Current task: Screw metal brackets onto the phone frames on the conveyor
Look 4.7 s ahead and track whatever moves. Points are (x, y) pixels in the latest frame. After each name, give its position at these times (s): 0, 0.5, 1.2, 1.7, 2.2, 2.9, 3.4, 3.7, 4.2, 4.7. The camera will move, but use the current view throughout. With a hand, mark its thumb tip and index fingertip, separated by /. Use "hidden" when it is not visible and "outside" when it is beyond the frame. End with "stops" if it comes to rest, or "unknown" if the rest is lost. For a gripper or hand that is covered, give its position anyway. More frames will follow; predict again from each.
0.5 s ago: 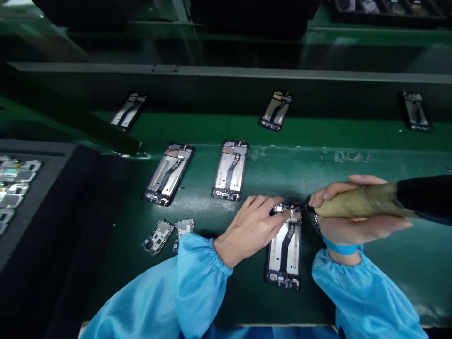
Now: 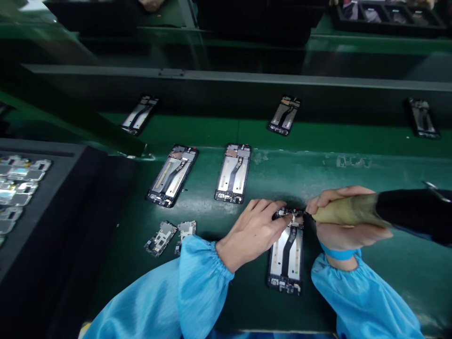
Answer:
electric screwdriver with tape-wrapped grip: (371, 209) (430, 215) (405, 204) (408, 201) (384, 208) (349, 218) (422, 200) (415, 199) (363, 233) (353, 230)
black phone frame with silver plate: (286, 251) (315, 260) (324, 262) (307, 274) (301, 272) (276, 262) (321, 259) (321, 263) (276, 263) (273, 269)
left hand: (285, 225)/(290, 217) (286, 223)/(291, 216) (278, 227)/(284, 218) (277, 224)/(283, 216) (280, 227)/(284, 217) (282, 229)/(285, 218) (276, 225)/(284, 217) (276, 225)/(284, 217) (282, 229)/(285, 218) (287, 247)/(287, 235)
right hand: (392, 220)/(339, 195) outside/(382, 191) (431, 226)/(369, 189) (430, 224)/(368, 189) unknown

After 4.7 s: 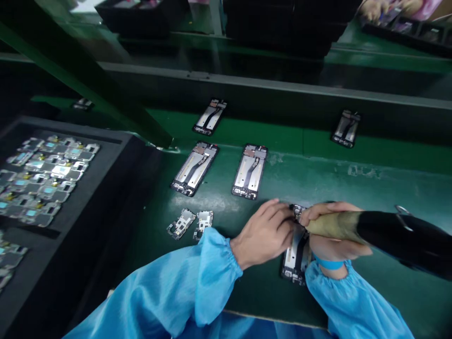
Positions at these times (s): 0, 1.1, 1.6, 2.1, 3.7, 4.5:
electric screwdriver with tape-wrapped grip: (364, 228) (421, 211) (410, 205) (389, 210) hidden (418, 208)
black phone frame with silver plate: (297, 247) (335, 122) stops
black phone frame with silver plate: (346, 128) (358, 127) (304, 187) (279, 227) stops
small silver metal bracket: (203, 223) (203, 223) (203, 223) (202, 226) (249, 221) (249, 221)
left hand: (296, 244)/(295, 233) (361, 144)/(363, 131) (298, 214)/(305, 208) (217, 235)/(216, 220) (205, 180)/(206, 187) (266, 189)/(271, 195)
right hand: (373, 247)/(331, 211) (428, 228)/(374, 195) (421, 219)/(375, 195) (436, 222)/(374, 193) unknown

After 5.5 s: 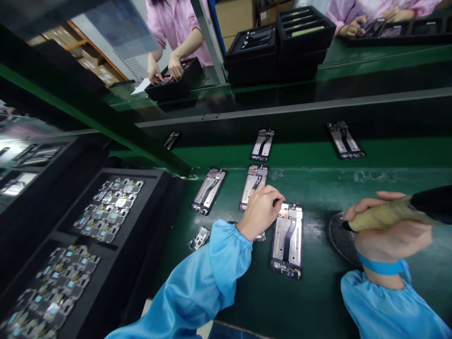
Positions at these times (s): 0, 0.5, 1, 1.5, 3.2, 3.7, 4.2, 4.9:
small silver metal bracket: (258, 236) (258, 236) (258, 236) (258, 236) (258, 236) (258, 236) (255, 234) (290, 212)
left hand: (278, 201)/(284, 203) (277, 200)/(283, 203) (279, 199)/(281, 204) (277, 200)/(281, 202) (270, 210)/(278, 206) (270, 212)/(276, 208) (250, 241)/(253, 235) (285, 220)/(289, 213)

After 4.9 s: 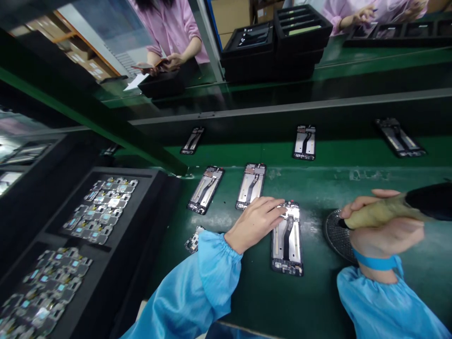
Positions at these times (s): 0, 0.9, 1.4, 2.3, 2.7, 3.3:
electric screwdriver with tape-wrapped grip: (399, 207) (401, 208) (401, 207) (409, 206) (395, 210) (374, 216)
black phone frame with silver plate: (287, 238) (287, 238) (288, 238) (305, 261) stops
small silver metal bracket: (287, 211) (287, 210) (288, 210) (307, 230) stops
left hand: (283, 218)/(287, 211) (281, 217)/(285, 211) (285, 201)/(284, 206) (303, 239)/(309, 232) stops

